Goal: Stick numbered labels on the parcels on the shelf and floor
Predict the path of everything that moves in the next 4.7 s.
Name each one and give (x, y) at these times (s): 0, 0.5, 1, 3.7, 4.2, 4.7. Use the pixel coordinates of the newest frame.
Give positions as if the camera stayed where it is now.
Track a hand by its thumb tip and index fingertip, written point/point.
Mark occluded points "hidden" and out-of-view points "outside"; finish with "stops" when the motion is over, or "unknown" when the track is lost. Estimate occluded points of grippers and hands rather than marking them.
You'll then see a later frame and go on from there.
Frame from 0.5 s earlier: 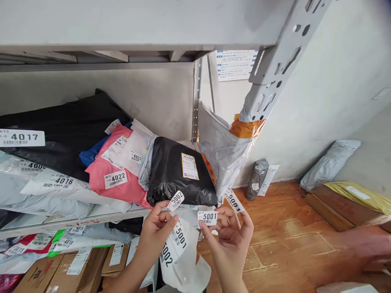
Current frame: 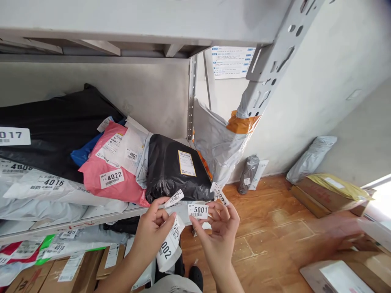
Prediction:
long strip of numbered labels: (170, 243) (170, 238) (172, 235) hidden (136, 238) (139, 243)
small 5001 label: (198, 211) (193, 214) (192, 217) (174, 180) stops
wide 5001 label: (220, 195) (209, 192) (208, 192) (169, 204) (172, 209) (167, 208)
5002 label: (173, 199) (168, 197) (162, 197) hidden (123, 210) (134, 204)
left hand: (175, 210)/(169, 202) (173, 208)/(164, 198) (166, 210)/(157, 199) unknown
right hand: (195, 217)/(224, 201) (191, 222)/(215, 197) (192, 223)/(213, 197) (173, 185)/(174, 179) (171, 188)/(178, 174) (162, 210)/(177, 183)

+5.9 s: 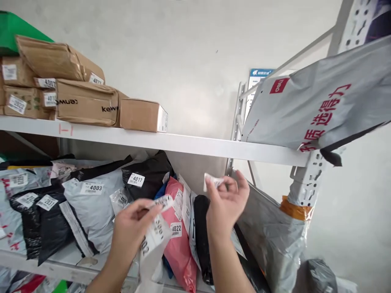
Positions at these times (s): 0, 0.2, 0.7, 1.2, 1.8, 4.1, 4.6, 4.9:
long strip of numbered labels: (153, 243) (164, 218) (169, 210) (172, 208) (173, 216) hidden (163, 207) (156, 189)
wide 5001 label: (213, 181) (205, 159) stops
5002 label: (161, 203) (168, 158) (174, 150) (176, 148) (172, 150) stops
small plain cardboard box: (142, 116) (142, 116) (142, 116) (142, 116) (142, 116) (151, 119) (147, 120) (147, 120)
left hand: (160, 204)/(155, 208) (173, 160)/(166, 168) (179, 145)/(175, 156) (180, 144)/(176, 155) (179, 149)/(174, 152) (148, 106)/(131, 95) (123, 108)/(92, 84) (121, 107)/(94, 83)
right hand: (209, 178)/(236, 172) (203, 152)/(228, 156) (198, 149)/(224, 160) (193, 152)/(222, 158) (198, 164)/(217, 164) unknown

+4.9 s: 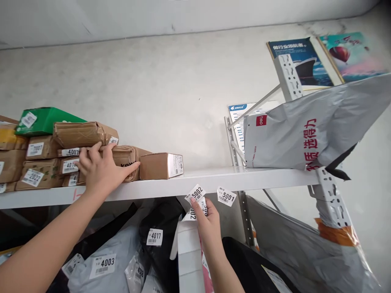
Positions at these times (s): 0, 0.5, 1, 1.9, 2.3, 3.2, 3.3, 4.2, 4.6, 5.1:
long strip of numbered labels: (189, 248) (180, 254) (191, 253) (169, 262) (167, 257) (195, 262) (195, 268) (177, 229) (189, 221) (146, 209)
5002 label: (195, 194) (195, 194) (195, 195) (192, 214) (186, 201) (160, 169) (159, 166) (165, 167) stops
worn cardboard box labeled 4023: (86, 134) (86, 134) (86, 134) (86, 134) (86, 134) (86, 134) (86, 134) (86, 134) (86, 134) (94, 136)
left hand: (139, 160)/(115, 145) (139, 166)/(118, 144) (173, 168)/(169, 150) (187, 212)/(181, 213) (179, 197)/(179, 199) (161, 164)/(156, 165) (161, 164)/(156, 166) (164, 167)/(160, 152) (155, 150)/(157, 151) (80, 149)/(100, 121)
right hand: (193, 196)/(193, 198) (195, 204)/(196, 209) (195, 194)/(195, 201) (187, 216)/(183, 221) (176, 206)/(179, 201) (204, 202)/(194, 202) (198, 202)/(192, 202) (167, 166)/(175, 152) (178, 165)/(176, 157) (125, 184)/(127, 144)

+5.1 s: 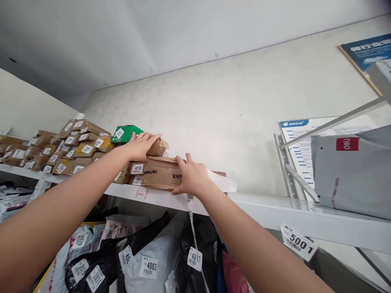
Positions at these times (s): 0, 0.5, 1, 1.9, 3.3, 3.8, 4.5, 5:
long strip of numbered labels: (192, 224) (198, 246) (206, 240) (196, 256) outside outside (190, 237) (213, 240)
wide 5001 label: (299, 242) (299, 242) (299, 242) (299, 242) (293, 241) (197, 221) (178, 178) hidden
small plain cardboard box: (220, 175) (220, 175) (220, 175) (220, 175) (220, 175) (220, 175) (220, 175) (208, 181)
flat cardboard box with black lettering: (168, 174) (171, 175) (170, 181) (167, 186) (178, 172) (168, 175) (175, 175) (177, 177)
left hand: (145, 156)/(160, 135) (155, 152)/(155, 139) (161, 152)/(152, 137) (161, 151)/(164, 143) (172, 185)/(180, 156) (174, 222)/(182, 195) (167, 193)/(176, 180) (193, 179)/(194, 161)
right hand: (175, 193)/(178, 156) (183, 196)/(181, 159) (193, 208)/(184, 161) (196, 212)/(180, 174) (302, 246)/(302, 247) (205, 222)/(208, 229) (193, 173)/(199, 165) (203, 177)/(222, 176)

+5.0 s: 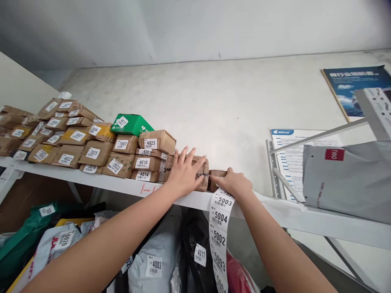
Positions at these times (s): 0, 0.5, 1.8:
long strip of numbered labels: (219, 236) (231, 196) (208, 203)
5002 label: hidden (237, 143) (149, 122)
small plain cardboard box: (218, 179) (224, 142) (151, 123)
flat cardboard box with black lettering: (188, 173) (181, 172) (179, 172)
left hand: (203, 176)/(204, 158) (193, 162)/(184, 148) (174, 161)/(170, 151)
right hand: (210, 175)/(226, 175) (224, 140)/(241, 143) (183, 159)/(197, 158)

